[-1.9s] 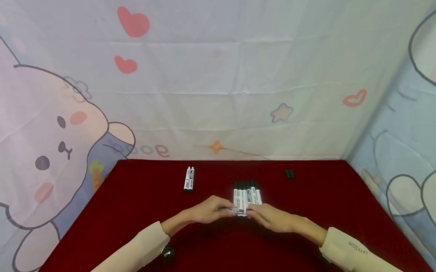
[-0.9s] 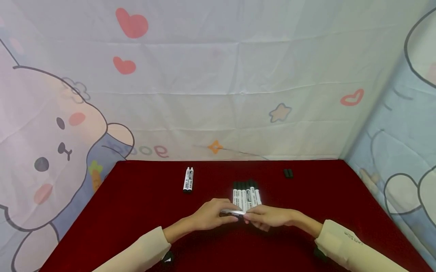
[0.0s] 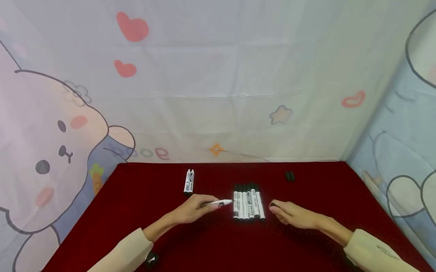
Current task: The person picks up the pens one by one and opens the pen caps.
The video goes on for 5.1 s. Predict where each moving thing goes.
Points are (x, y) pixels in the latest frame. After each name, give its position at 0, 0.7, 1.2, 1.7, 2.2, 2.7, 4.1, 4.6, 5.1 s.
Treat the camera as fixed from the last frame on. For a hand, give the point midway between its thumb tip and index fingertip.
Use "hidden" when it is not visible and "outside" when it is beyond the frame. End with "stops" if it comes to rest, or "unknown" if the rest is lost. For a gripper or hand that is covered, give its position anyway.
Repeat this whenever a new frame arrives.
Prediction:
white marker pen: (217, 203) (220, 207) (213, 203) (208, 198) (201, 192) (191, 184) (181, 180) stops
black pen cap: (272, 205) (262, 213) (265, 214) (265, 216) stops
left hand: (219, 202) (222, 203) (214, 199) (209, 193) (202, 184) (192, 176) (183, 175) stops
right hand: (264, 207) (255, 212) (258, 214) (259, 217) stops

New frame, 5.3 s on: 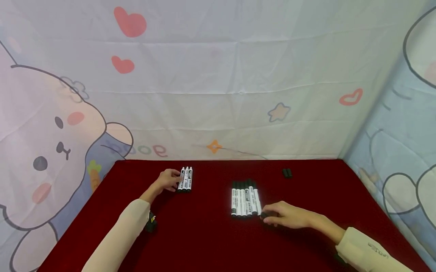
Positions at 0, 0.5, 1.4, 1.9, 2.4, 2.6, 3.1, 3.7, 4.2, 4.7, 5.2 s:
black pen cap: (265, 215) (269, 212) (275, 199) (281, 190) (290, 178) (294, 174) stops
left hand: (182, 173) (186, 170) (208, 185) (218, 194) (224, 197) (226, 198) (228, 197) (232, 195) (233, 195) (230, 197) (226, 200)
right hand: (259, 214) (262, 210) (269, 198) (275, 189) (282, 176) (285, 171) (289, 168) (286, 168) (287, 169) (288, 168) (283, 174)

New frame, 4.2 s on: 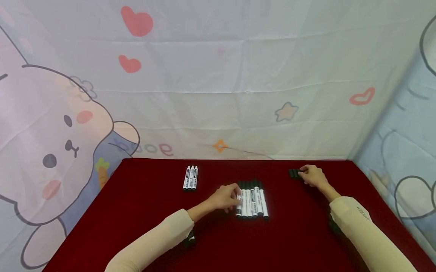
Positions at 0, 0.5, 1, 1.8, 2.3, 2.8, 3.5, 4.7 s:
white marker pen: (239, 203) (235, 205) (231, 206) (228, 200) (234, 207) stops
black pen cap: (240, 184) (239, 187) (239, 190) (244, 190) (254, 207) (257, 213) (257, 212) (252, 210)
left hand: (238, 196) (235, 197) (231, 200) (227, 195) (232, 199) (235, 201) (235, 200) (240, 206)
right hand: (293, 169) (295, 169) (290, 174) (277, 185) (266, 190) (255, 197) (251, 206) (249, 210)

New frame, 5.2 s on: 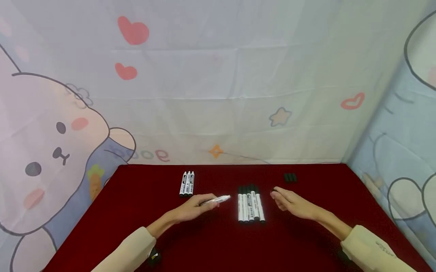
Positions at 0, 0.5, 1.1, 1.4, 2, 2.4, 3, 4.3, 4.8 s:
white marker pen: hidden (225, 205) (217, 206) (214, 205) (209, 201) (203, 200) (191, 189) (178, 181) (178, 182)
black pen cap: hidden (263, 206) (262, 212) (262, 213) (264, 213) (264, 215) (265, 215) (268, 214) (268, 214)

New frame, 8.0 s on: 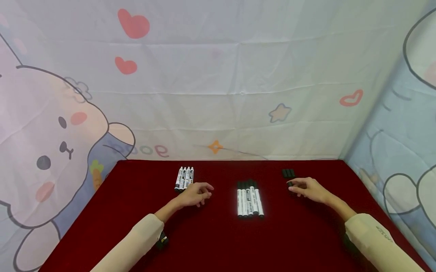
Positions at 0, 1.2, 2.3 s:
black pen cap: (290, 184) (299, 171) (298, 173)
left hand: (211, 189) (231, 197) (237, 199)
right hand: (283, 182) (292, 168) (293, 169)

